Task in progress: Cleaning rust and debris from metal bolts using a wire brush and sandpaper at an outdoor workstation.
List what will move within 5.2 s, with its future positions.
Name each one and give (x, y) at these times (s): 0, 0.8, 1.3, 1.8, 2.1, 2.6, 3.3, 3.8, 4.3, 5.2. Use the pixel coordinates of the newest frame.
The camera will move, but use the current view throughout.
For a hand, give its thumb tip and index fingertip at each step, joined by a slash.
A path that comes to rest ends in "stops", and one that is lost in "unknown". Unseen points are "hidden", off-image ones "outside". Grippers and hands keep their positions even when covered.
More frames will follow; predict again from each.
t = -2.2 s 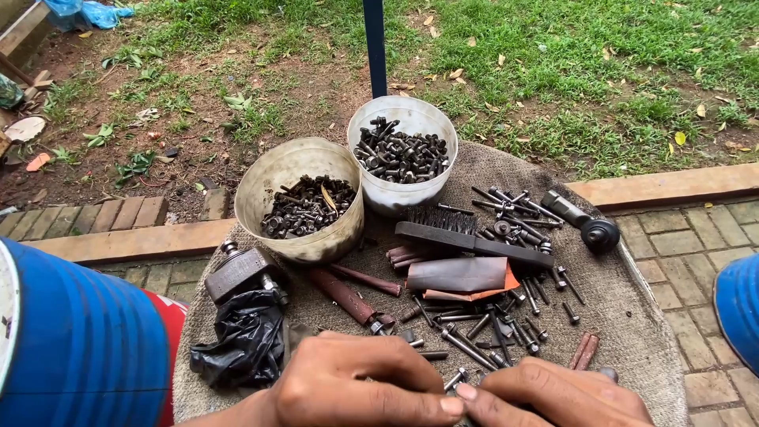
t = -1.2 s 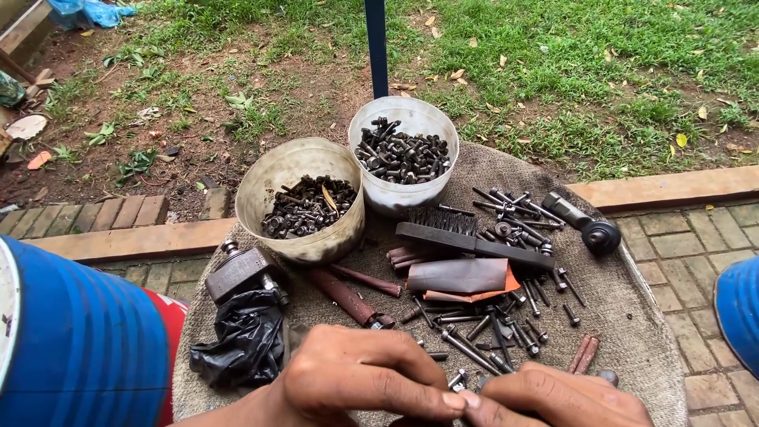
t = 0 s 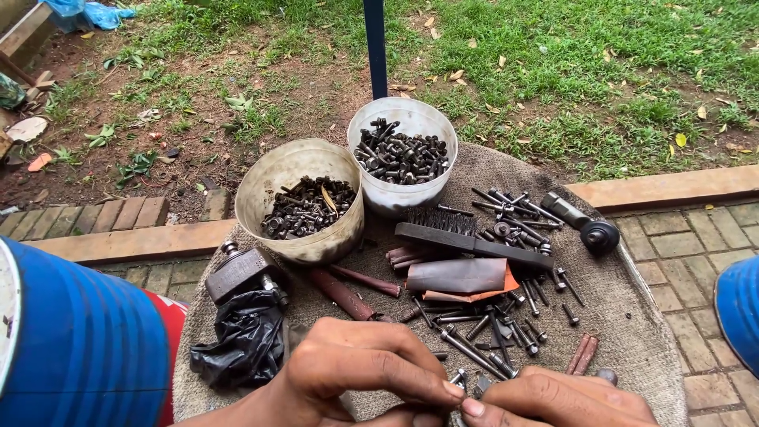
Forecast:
short threaded metal bolt: hidden hidden (458, 407) (420, 363) (401, 317) (371, 264) (385, 249) (404, 258) (412, 297) (425, 301)
dark wire brush: (472, 242) (472, 242) (472, 242) (472, 242) (472, 242) (472, 242) (467, 227) (498, 270) (482, 273) (497, 304)
left hand: (443, 419)/(457, 398) (431, 419)/(439, 395) (435, 414)/(443, 396) (409, 380)/(407, 346) (391, 315)/(387, 306) (366, 278)/(357, 261) (389, 271)/(372, 264) (416, 278)/(404, 267) (430, 312)/(418, 302) (431, 315)/(419, 301)
right hand: (470, 421)/(476, 421) (493, 426)/(461, 388) (464, 411)/(455, 393) (402, 399)/(411, 376) (375, 406)/(373, 367) (368, 353)/(389, 343) (456, 232)/(447, 196) (522, 238)/(508, 265) (514, 270)/(490, 260) (539, 294)/(499, 289)

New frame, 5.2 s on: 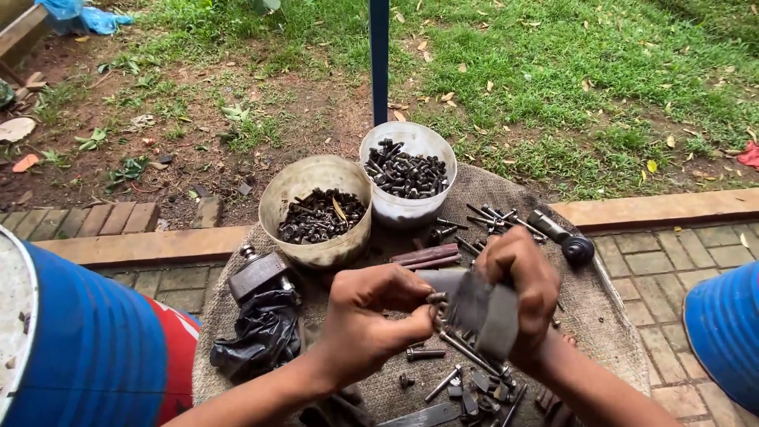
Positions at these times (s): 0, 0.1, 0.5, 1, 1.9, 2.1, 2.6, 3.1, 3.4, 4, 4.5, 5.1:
short threaded metal bolt: (435, 299) (434, 293) (432, 274) (439, 290) (440, 290) (443, 298) (439, 308) (441, 307) (442, 306) (443, 304) (443, 317) (439, 289)
dark wire brush: (496, 302) (478, 303) (489, 282) (500, 278) (501, 318) (493, 290) (490, 285) (489, 312) (488, 308) (506, 288) (497, 287) (507, 256)
left hand: (440, 311)/(430, 300) (446, 314)/(433, 312) (430, 289)/(419, 285) (436, 307)/(428, 300) (444, 307)/(434, 299) (449, 318)/(443, 310) (450, 320)/(441, 308) (456, 318)/(443, 309) (452, 318)/(441, 309) (442, 322)/(430, 315) (451, 332)/(435, 328) (443, 300)/(428, 295)
right hand: (532, 292)/(496, 291) (511, 299)/(484, 289) (521, 273)/(497, 269) (539, 276)/(507, 262) (536, 302)/(478, 289) (523, 268)/(492, 271) (521, 268)/(489, 272) (525, 299)/(476, 291) (522, 289)/(481, 282) (539, 274)/(505, 267) (528, 262)/(493, 271) (458, 316)/(458, 248)

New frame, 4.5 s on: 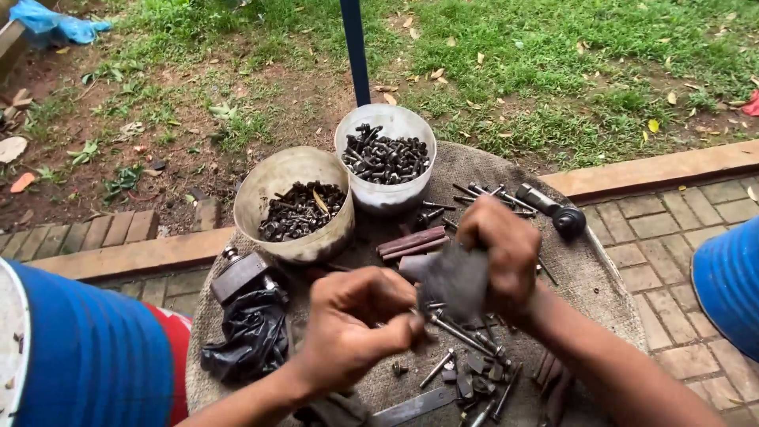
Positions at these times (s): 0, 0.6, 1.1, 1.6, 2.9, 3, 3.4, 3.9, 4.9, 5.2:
short threaded metal bolt: (417, 308) (412, 280) (424, 288) (434, 297) (421, 284) (419, 282) (414, 272) (419, 288) (410, 288) (395, 270)
dark wire brush: (468, 273) (481, 239) (487, 249) (500, 243) (464, 286) (453, 319) (456, 260) (452, 267) (460, 225) (434, 254)
left hand: (426, 323)/(410, 320) (417, 290)/(400, 287) (423, 292)/(414, 293) (436, 309)/(430, 293) (423, 301)/(406, 304) (433, 310)/(413, 308) (418, 292)/(411, 276) (427, 293)/(416, 288) (418, 304)/(400, 301) (382, 288)/(385, 274)
right hand: (498, 245)/(469, 255) (433, 306)/(436, 234) (426, 280)/(439, 263) (437, 279)/(445, 274) (505, 285)/(477, 267) (502, 324)/(467, 287) (483, 233)/(479, 247) (480, 257)/(470, 253) (445, 206)/(465, 214) (358, 368)/(350, 307)

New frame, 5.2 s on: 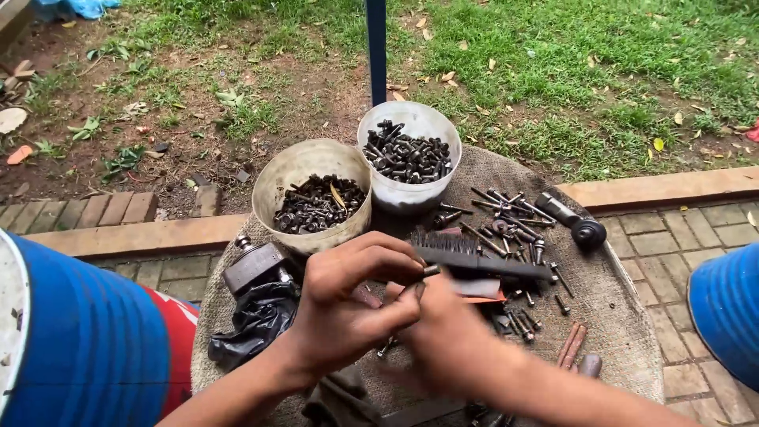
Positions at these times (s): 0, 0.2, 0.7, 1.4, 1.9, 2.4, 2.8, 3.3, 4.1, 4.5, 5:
short threaded metal bolt: (428, 272) (436, 282) (435, 282) (438, 300) (445, 324) (454, 353) (462, 358) (467, 362) (460, 355) (454, 350) (447, 335)
dirty olive rag: (339, 397) (339, 397) (339, 397) (454, 351) (458, 347) (411, 326) (367, 307) stops
left hand: (413, 289)/(418, 275) (422, 292)/(427, 282) (417, 287)/(423, 275) (420, 310)/(426, 299) (443, 361)/(444, 337) (426, 391)/(438, 378) (431, 391)/(449, 373) (443, 384)/(455, 359) (436, 380)/(446, 356) (435, 374)/(442, 358) (428, 366)/(432, 340)
right hand: (371, 368)/(366, 305) (377, 363)/(354, 353) (380, 377)/(391, 374) (494, 307)/(507, 299) (463, 313)/(456, 303) (457, 359)/(420, 343) (479, 365)/(454, 361) (486, 369)/(463, 364) (443, 420)/(424, 386) (433, 410)/(411, 403) (413, 405)/(397, 401)

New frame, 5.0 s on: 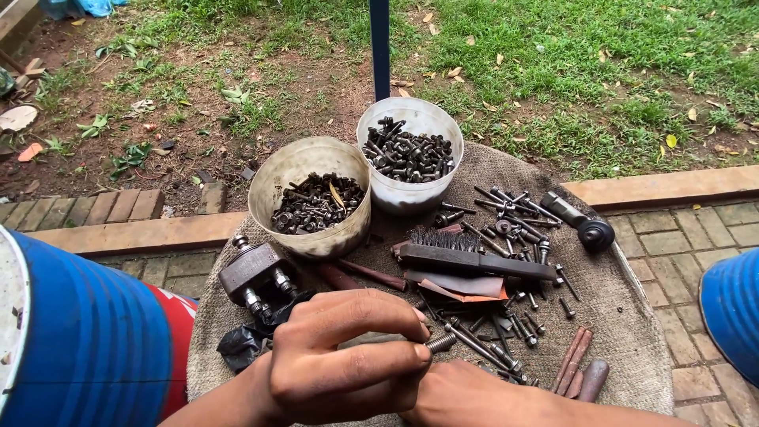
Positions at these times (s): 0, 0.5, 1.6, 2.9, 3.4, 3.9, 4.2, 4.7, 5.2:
short threaded metal bolt: (440, 344) (436, 349) (456, 369) stops
small flat metal scraper blade: hidden (478, 395) (466, 386) stops
left hand: (420, 378)/(425, 349) (424, 352)/(421, 343) (445, 383)/(436, 375) (437, 398)/(441, 381) (438, 398)/(442, 381) (434, 405)/(441, 387) (432, 409)/(446, 387) (435, 406)/(442, 385) (436, 406)/(444, 393)
right hand: (411, 409)/(396, 404) (476, 401)/(518, 399) (463, 411)/(472, 387) (453, 394)/(472, 383) (449, 400)/(469, 391) (452, 402)/(475, 394) (460, 388)/(469, 386) (457, 383)/(474, 398) (451, 387)/(469, 397)

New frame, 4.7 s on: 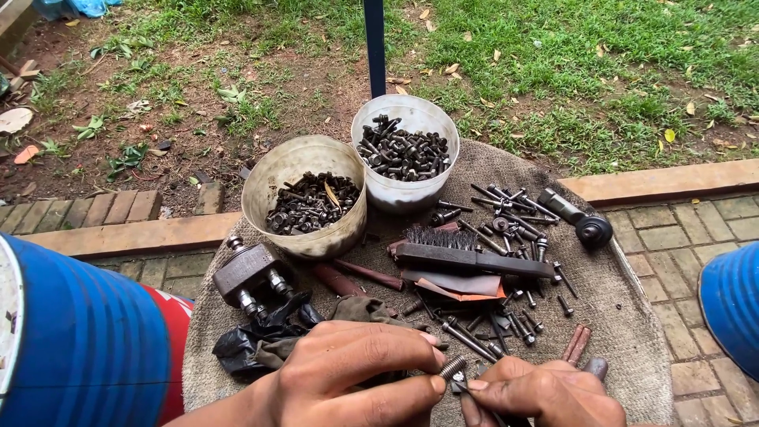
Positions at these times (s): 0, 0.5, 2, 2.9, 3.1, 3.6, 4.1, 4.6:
left hand: (429, 408)/(437, 386) (430, 407)/(439, 394) (435, 408)/(443, 394) (438, 405)/(429, 379) (434, 399)/(431, 396) (431, 414)/(445, 396) (439, 401)/(434, 388) (412, 407)/(427, 388)
right hand: (454, 382)/(470, 398) (448, 387)/(465, 397) (446, 387)/(465, 397) (448, 368)/(459, 385) (467, 417)/(470, 405) (488, 421)/(461, 411) (436, 410)/(456, 401) (463, 420)/(456, 406)

